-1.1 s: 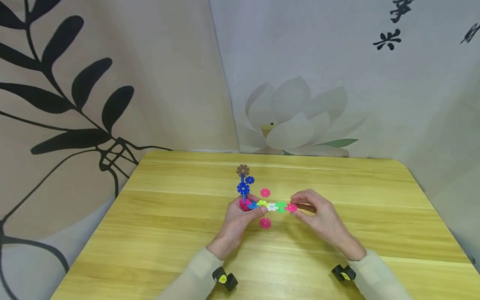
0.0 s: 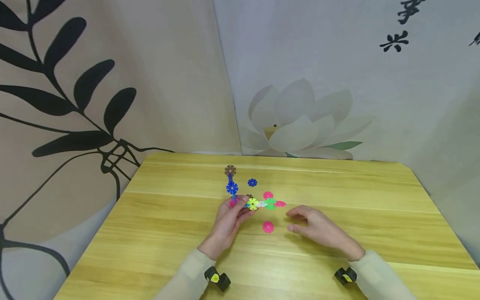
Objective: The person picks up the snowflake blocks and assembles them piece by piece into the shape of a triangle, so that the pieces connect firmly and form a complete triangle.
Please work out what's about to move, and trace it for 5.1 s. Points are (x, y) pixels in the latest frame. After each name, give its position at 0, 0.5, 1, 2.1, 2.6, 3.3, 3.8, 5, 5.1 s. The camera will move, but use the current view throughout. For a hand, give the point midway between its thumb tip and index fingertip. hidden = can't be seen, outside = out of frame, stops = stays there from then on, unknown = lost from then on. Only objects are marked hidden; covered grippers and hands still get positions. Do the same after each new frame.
multicolored snowflake block assembly: (253, 204) (244, 202) (243, 203) (253, 206) (255, 209) (255, 210) (257, 212) (261, 209) (261, 209)
pink snowflake block: (281, 204) (271, 200) (270, 202) (281, 207) (283, 208) (284, 211) (286, 212) stops
pink snowflake block: (268, 227) (268, 227) (275, 230) (299, 216) (300, 212) stops
left hand: (244, 198) (234, 198) (233, 198) (243, 201) (244, 202) (245, 203) (250, 208) (255, 212) (255, 212)
right hand: (283, 219) (266, 228) (267, 231) (292, 216) (293, 210) (288, 209) stops

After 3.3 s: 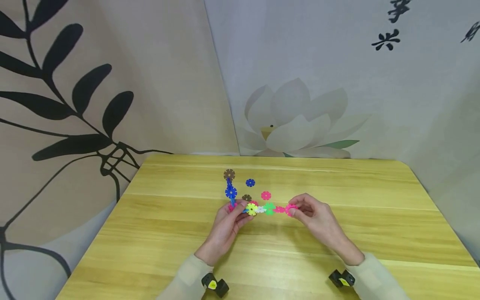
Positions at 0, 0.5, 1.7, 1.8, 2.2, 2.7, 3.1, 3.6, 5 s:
multicolored snowflake block assembly: (252, 209) (254, 211) (257, 208) (257, 208) (256, 209) (258, 214) (256, 218) (250, 224) (239, 236)
pink snowflake block: (281, 210) (282, 211) (285, 210) (286, 210) (284, 212) hidden hidden hidden (266, 242)
pink snowflake block: (291, 210) (292, 211) (295, 209) (295, 209) (293, 212) (293, 214) (290, 216) (284, 222) (272, 243)
left hand: (242, 203) (247, 208) (252, 212) (252, 211) (251, 212) (253, 210) (239, 196) (228, 192) (224, 203)
right hand: (284, 208) (284, 209) (286, 206) (286, 206) (275, 211) (271, 214) (269, 217) (263, 225) (250, 212)

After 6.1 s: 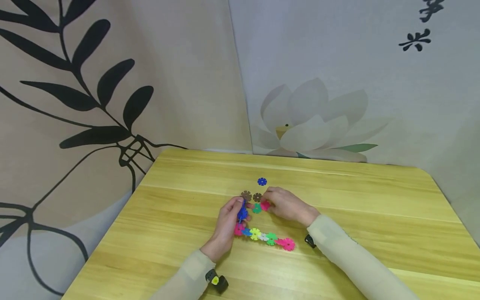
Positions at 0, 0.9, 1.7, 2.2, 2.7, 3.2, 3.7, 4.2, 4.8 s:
multicolored snowflake block assembly: (255, 234) (263, 236) (271, 238) (272, 238) (270, 238) (272, 240) (267, 236) (263, 235) (263, 237)
pink snowflake block: (281, 242) (289, 246) (299, 248) (298, 248) (296, 247) (298, 248) (293, 243) (290, 241) (290, 240)
pink snowflake block: (289, 244) (297, 247) (308, 250) (307, 250) (306, 249) (306, 250) (302, 245) (298, 242) (299, 242)
pink snowflake block: (265, 206) (274, 208) (277, 202) (274, 202) (271, 203) (269, 204) (268, 202) (262, 203) (259, 205)
left hand: (241, 200) (249, 198) (258, 199) (258, 199) (255, 196) (256, 197) (252, 197) (249, 200) (246, 202)
right hand: (260, 206) (272, 208) (274, 203) (270, 205) (269, 206) (268, 206) (267, 206) (275, 197) (273, 193)

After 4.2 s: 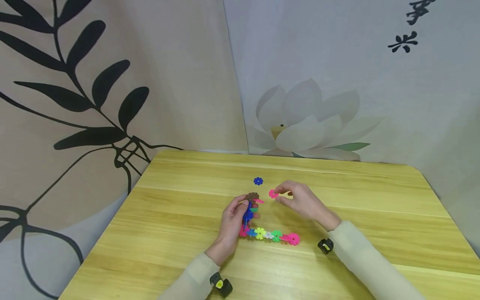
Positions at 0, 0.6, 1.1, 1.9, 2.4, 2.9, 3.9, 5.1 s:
multicolored snowflake block assembly: (259, 233) (260, 236) (261, 235) (262, 236) (264, 237) (266, 237) stops
pink snowflake block: (273, 193) (273, 194) (275, 194) (278, 198) (277, 204) (271, 208) (270, 206) (268, 210)
left hand: (245, 199) (242, 201) (242, 201) (246, 200) (248, 201) (250, 202) (254, 202) (255, 204)
right hand: (271, 196) (269, 192) (271, 194) (275, 197) (275, 205) (269, 208) stops

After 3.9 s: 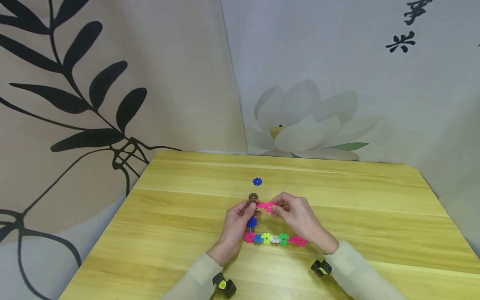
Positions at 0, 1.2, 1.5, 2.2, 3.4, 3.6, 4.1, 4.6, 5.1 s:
pink snowflake block: (261, 205) (261, 207) (257, 209) (245, 205) (235, 202) (239, 202) (249, 201) stops
pink snowflake block: (269, 207) (268, 210) (266, 210) (253, 205) (243, 200) (246, 200) (257, 200) stops
teal green snowflake block: hidden hidden hidden hidden (260, 212) (269, 215) (277, 204) (272, 202) (272, 200)
left hand: (253, 203) (254, 205) (250, 205) (237, 202) (226, 201) (229, 201) (239, 200) stops
right hand: (266, 207) (265, 209) (264, 205) (261, 198) (253, 213) (261, 216) (271, 205) (269, 198) (268, 196)

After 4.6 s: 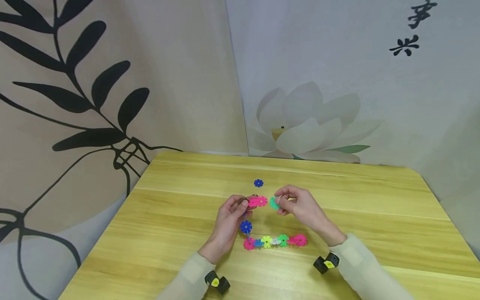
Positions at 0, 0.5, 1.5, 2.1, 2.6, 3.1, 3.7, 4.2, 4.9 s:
pink snowflake block: (252, 203) (252, 204) (258, 204) (258, 202) (252, 203) (251, 200) (239, 198) (242, 203) (251, 208)
pink snowflake block: (261, 201) (261, 201) (266, 203) (265, 201) (261, 201) (260, 200) (247, 195) (249, 199) (258, 204)
teal green snowflake block: (275, 203) (274, 201) (280, 202) (277, 201) (273, 200) (271, 199) (256, 190) (257, 194) (268, 202)
left hand: (244, 201) (244, 201) (252, 203) (252, 201) (245, 199) (244, 198) (230, 197) (232, 202) (240, 205)
right hand: (271, 199) (270, 197) (276, 198) (274, 197) (272, 194) (264, 199) (256, 216) (244, 228) (248, 226)

